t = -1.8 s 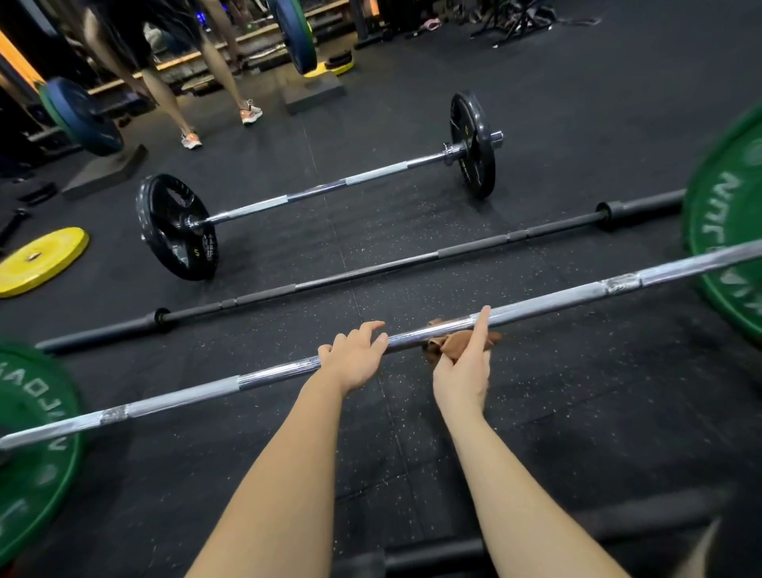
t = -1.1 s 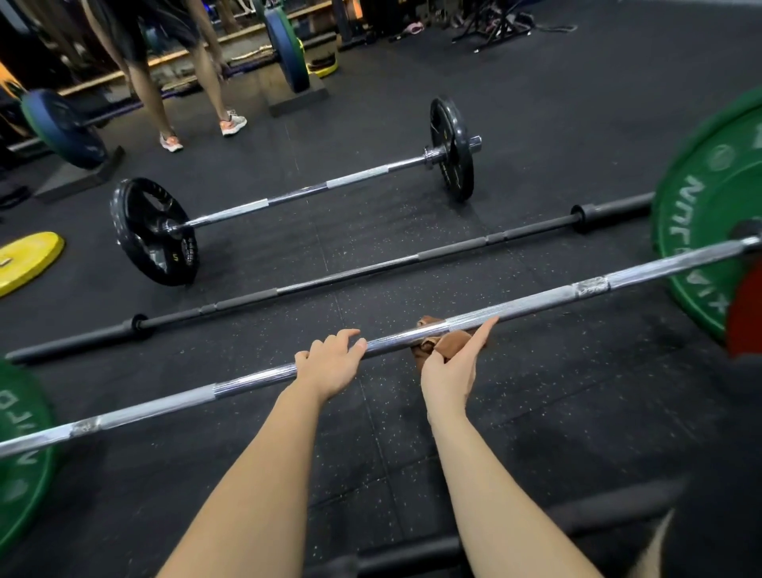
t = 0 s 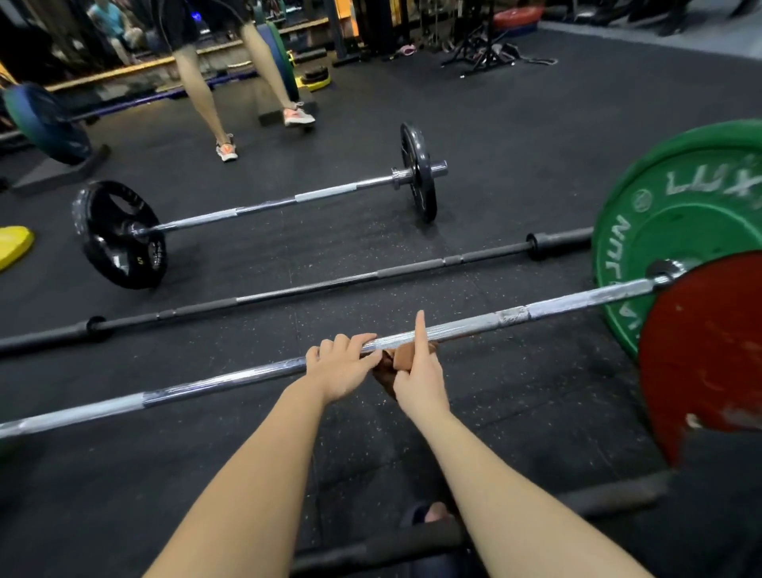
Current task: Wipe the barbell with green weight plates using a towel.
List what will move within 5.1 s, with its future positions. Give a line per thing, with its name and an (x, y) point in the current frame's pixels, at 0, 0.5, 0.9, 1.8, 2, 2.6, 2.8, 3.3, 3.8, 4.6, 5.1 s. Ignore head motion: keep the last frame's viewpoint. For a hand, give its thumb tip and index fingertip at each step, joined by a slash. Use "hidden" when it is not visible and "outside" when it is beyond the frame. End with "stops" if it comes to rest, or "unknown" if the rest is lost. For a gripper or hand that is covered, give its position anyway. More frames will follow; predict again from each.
brown towel: (398, 364) (426, 361) (476, 342) (412, 362) (463, 343) (482, 339) (473, 347) (500, 342) (500, 346) (495, 343) (523, 332)
left hand: (373, 349)/(372, 334) (366, 341)/(369, 337) (367, 343)/(372, 343) (379, 347)/(371, 340) (375, 346)/(371, 341) (373, 344)/(369, 344) (373, 345)/(370, 346) (374, 343)/(368, 352) (375, 346)/(367, 350) (407, 329)/(405, 325) (466, 324)/(459, 318)
right hand: (403, 368)/(422, 309) (442, 368)/(455, 307) (486, 354)/(522, 301) (417, 358)/(461, 309) (471, 335)/(526, 306) (494, 335)/(530, 291) (476, 345)/(516, 295) (509, 322)/(529, 269) (523, 347)/(560, 288) (493, 338)/(531, 285) (534, 326)/(567, 277)

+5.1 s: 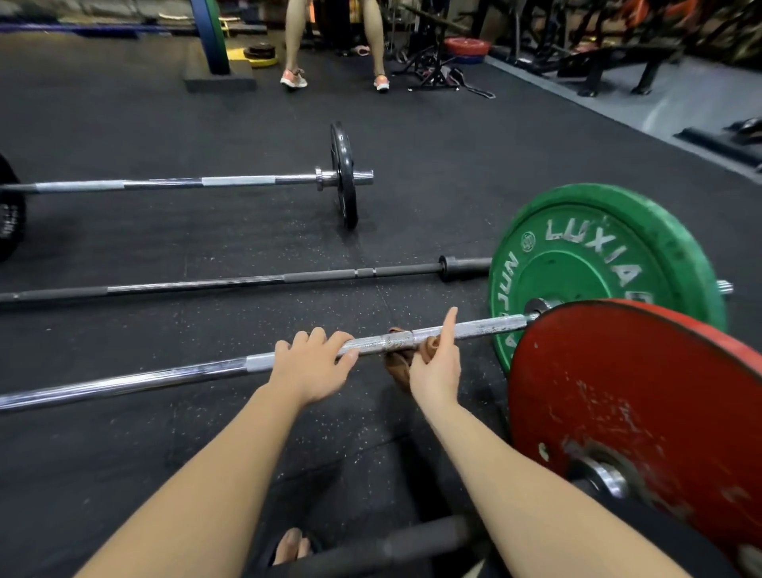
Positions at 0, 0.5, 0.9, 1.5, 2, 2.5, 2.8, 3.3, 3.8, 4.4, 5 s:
brown towel: (408, 359) (446, 349) (399, 359) (392, 349) (397, 343) (415, 336) (460, 325) (476, 322) (473, 320) (472, 327) (472, 331)
left hand: (351, 347)/(349, 338) (345, 347)/(343, 340) (337, 344)/(336, 337) (336, 334)/(335, 330) (334, 330)/(334, 325) (334, 328)/(333, 323) (333, 328)/(333, 323) (334, 331)/(333, 323) (333, 327)/(332, 321) (334, 328)/(333, 321) (333, 318)/(332, 316)
right hand: (420, 354)/(455, 308) (460, 353)/(498, 306) (415, 360)/(440, 301) (405, 349)/(433, 293) (417, 338)/(448, 294) (432, 334)/(465, 289) (472, 333)/(511, 282) (484, 332)/(526, 293) (484, 332)/(518, 295) (474, 315)/(491, 337) (487, 341)/(470, 324)

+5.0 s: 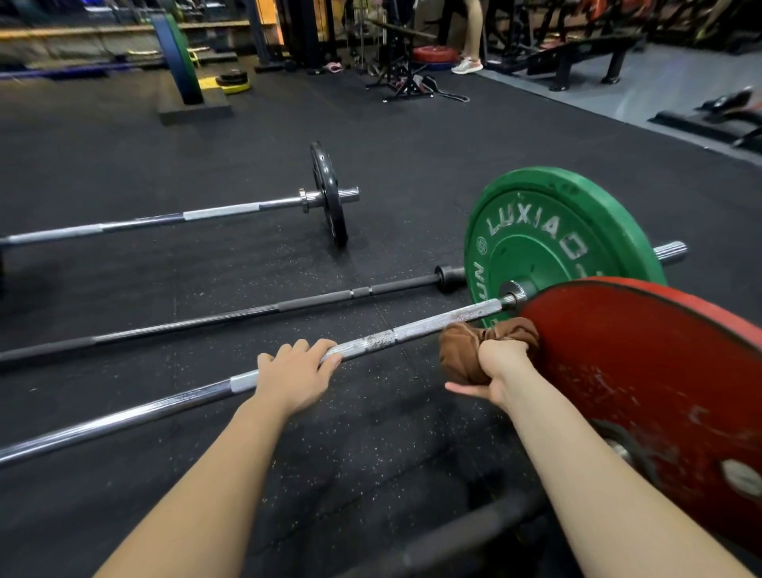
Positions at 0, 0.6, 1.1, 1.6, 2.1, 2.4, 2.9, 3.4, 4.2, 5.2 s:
brown towel: (481, 347) (488, 319) (485, 327) (477, 322) (483, 319) (447, 331) (439, 333) (450, 330) (411, 344) (417, 339)
right hand: (498, 357)/(478, 340) (507, 308)/(505, 316) (496, 322)/(512, 313) (486, 318)/(506, 307) (491, 315)/(505, 302) (457, 329)/(468, 313) (441, 335)/(453, 323) (455, 328)/(462, 320) (414, 342)/(421, 333) (421, 324)/(434, 317)

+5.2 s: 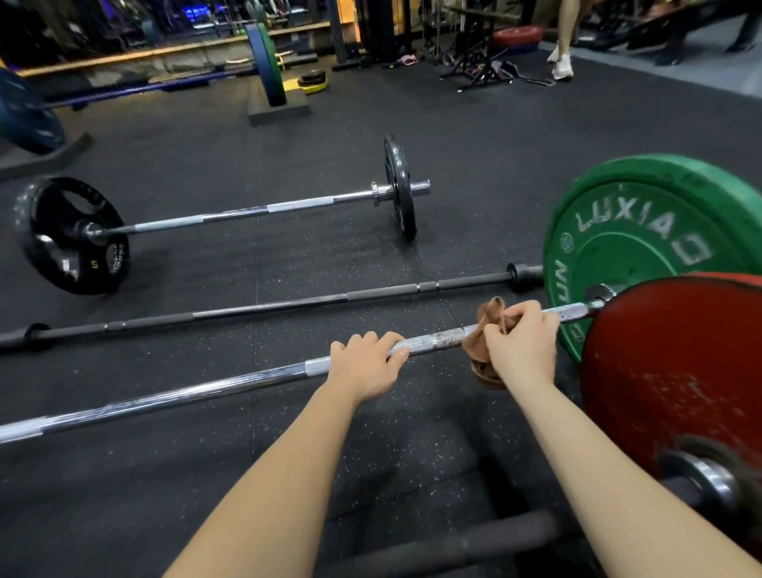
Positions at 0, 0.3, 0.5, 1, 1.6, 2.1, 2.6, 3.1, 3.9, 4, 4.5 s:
brown towel: (488, 338) (468, 343) (453, 346) (440, 350) (452, 341) (459, 336) (468, 343) (443, 339) (351, 388) (349, 382) (303, 411)
left hand: (401, 345)/(398, 343) (400, 345)/(398, 344) (400, 344)/(396, 344) (400, 344)/(396, 345) (400, 344)/(396, 336) (330, 354)/(331, 363) (332, 352)/(333, 358) (331, 353)/(334, 358) (317, 353)/(334, 357) (314, 343)/(341, 343) (239, 378)/(249, 376)
right hand: (494, 323)/(509, 316) (471, 341)/(486, 331) (452, 338)/(467, 332) (445, 350)/(457, 339) (449, 349)/(466, 337) (455, 345)/(471, 337) (468, 327)/(485, 324) (443, 346)/(452, 338) (360, 387)/(357, 370) (357, 377)/(357, 361) (316, 403)/(311, 383)

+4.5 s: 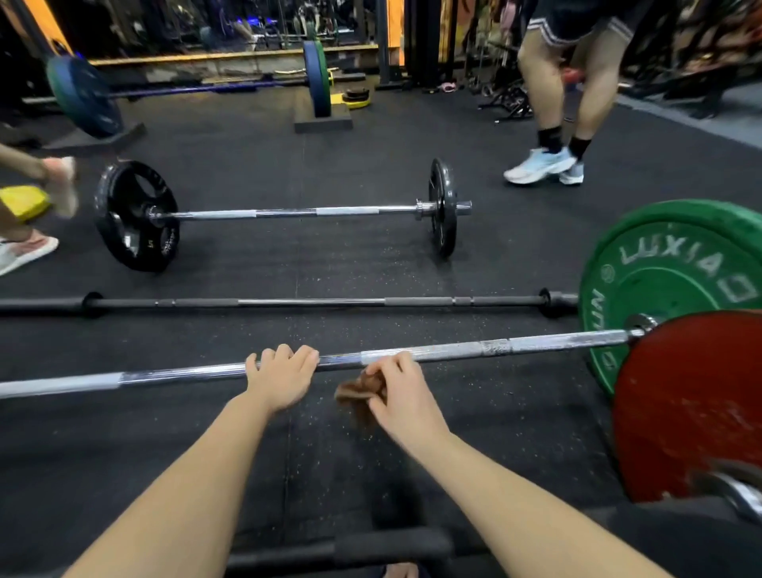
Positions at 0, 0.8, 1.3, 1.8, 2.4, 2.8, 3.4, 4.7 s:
brown towel: (361, 396) (392, 377) (342, 395) (306, 406) (287, 389) (290, 385) (265, 393) (234, 393)
left hand: (300, 360)/(306, 360) (297, 363)/(308, 362) (302, 354)/(312, 348) (239, 373)/(243, 364) (239, 367)/(247, 365) (240, 367)/(247, 362) (235, 367)/(239, 348) (230, 371)/(202, 372)
right hand: (373, 390)/(370, 372) (402, 371)/(407, 362) (357, 382)/(356, 372) (317, 390)/(318, 379) (301, 373)/(304, 363) (302, 372)/(306, 362) (272, 383)/(278, 372) (308, 367)/(312, 351)

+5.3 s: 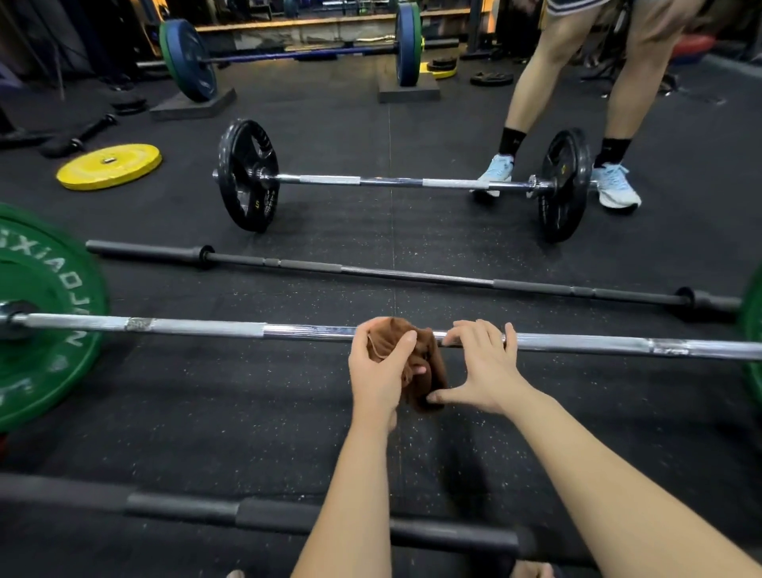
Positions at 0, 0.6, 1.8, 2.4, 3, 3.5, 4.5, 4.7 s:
brown towel: (406, 359) (437, 361) (384, 345) (364, 342) (346, 338) (335, 337) stops
left hand: (410, 334)/(395, 322) (435, 357)/(415, 327) (391, 348)/(362, 323) (367, 340)/(333, 327) (348, 337)/(315, 326) (338, 334)/(305, 325) (330, 339)/(301, 329) (330, 338)/(301, 328)
right hand: (427, 395)/(444, 343) (446, 352)/(442, 337) (461, 331)/(441, 327) (449, 332)/(444, 329) (444, 333)/(444, 331) (443, 334)/(443, 330) (380, 333)/(388, 329) (380, 333)/(388, 329)

